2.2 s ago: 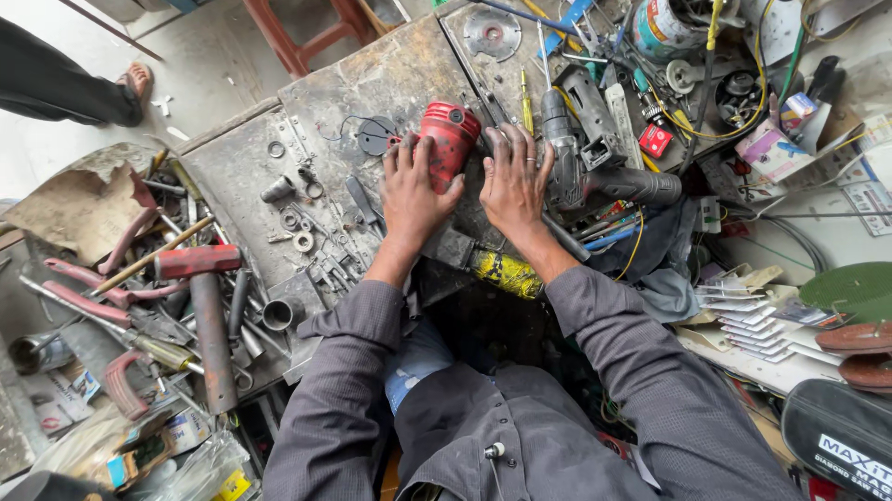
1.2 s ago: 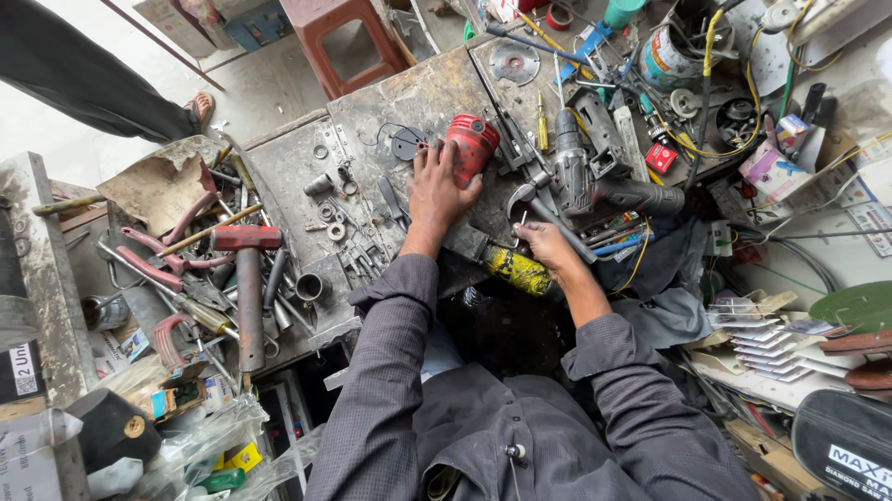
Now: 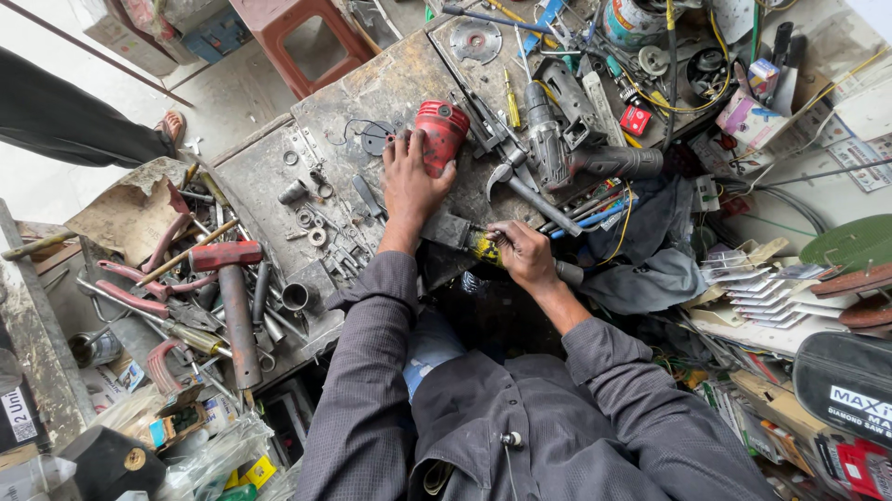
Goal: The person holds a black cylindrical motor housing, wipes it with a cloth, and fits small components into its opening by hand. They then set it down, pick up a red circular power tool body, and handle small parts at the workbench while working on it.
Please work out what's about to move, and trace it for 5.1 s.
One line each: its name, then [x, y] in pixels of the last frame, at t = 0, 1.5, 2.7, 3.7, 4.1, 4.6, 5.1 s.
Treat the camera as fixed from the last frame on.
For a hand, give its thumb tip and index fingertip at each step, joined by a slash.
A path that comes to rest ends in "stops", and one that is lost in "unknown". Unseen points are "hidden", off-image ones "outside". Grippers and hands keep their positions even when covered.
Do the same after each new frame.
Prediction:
thin metal hex key: [482, 231] [495, 223] [482, 230] [480, 232] [502, 218] stops
right hand: [493, 234]/[491, 225] [476, 136]/[489, 102] [499, 238]/[497, 231] [495, 229]/[489, 226] [505, 173]/[482, 200] [464, 143]/[472, 102] [482, 122]/[492, 101]

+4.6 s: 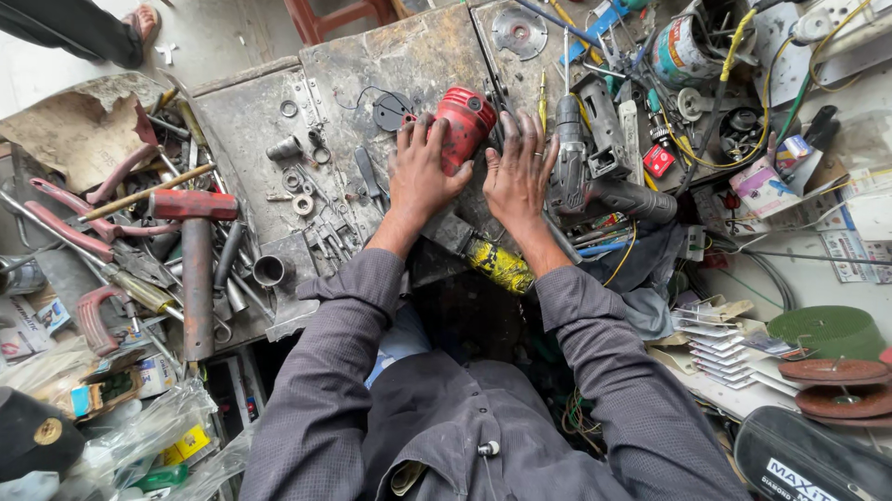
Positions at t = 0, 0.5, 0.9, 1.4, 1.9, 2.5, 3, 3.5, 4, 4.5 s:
thin metal hex key: [502, 227] [501, 227] [504, 216] [522, 228] [482, 240] [483, 240] [504, 232] [503, 229] stops
right hand: [485, 143]/[505, 101] [511, 127]/[527, 106] [497, 211]/[501, 217] [509, 223]/[519, 219] [498, 254]/[495, 245] [502, 239]/[498, 234] [521, 184]/[495, 216] [481, 157]/[485, 123] [486, 140]/[511, 104] [542, 149]/[541, 143]

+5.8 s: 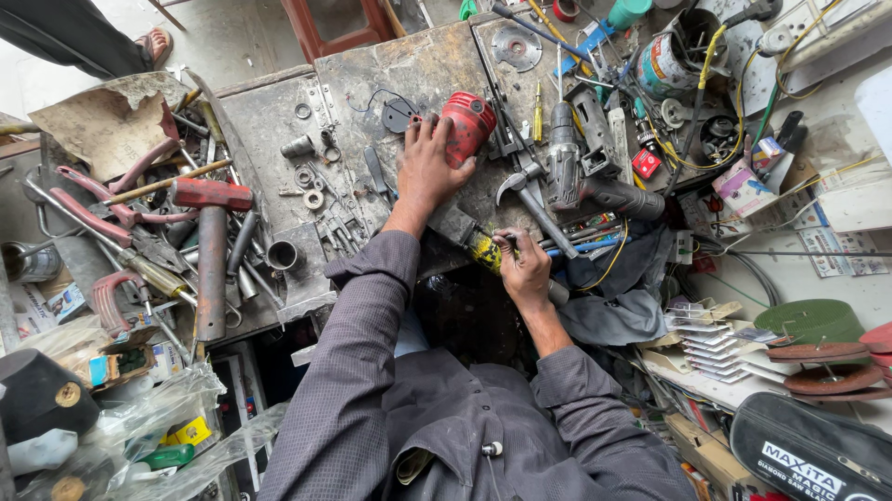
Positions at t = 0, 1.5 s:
thin metal hex key: [502, 238] [483, 235]

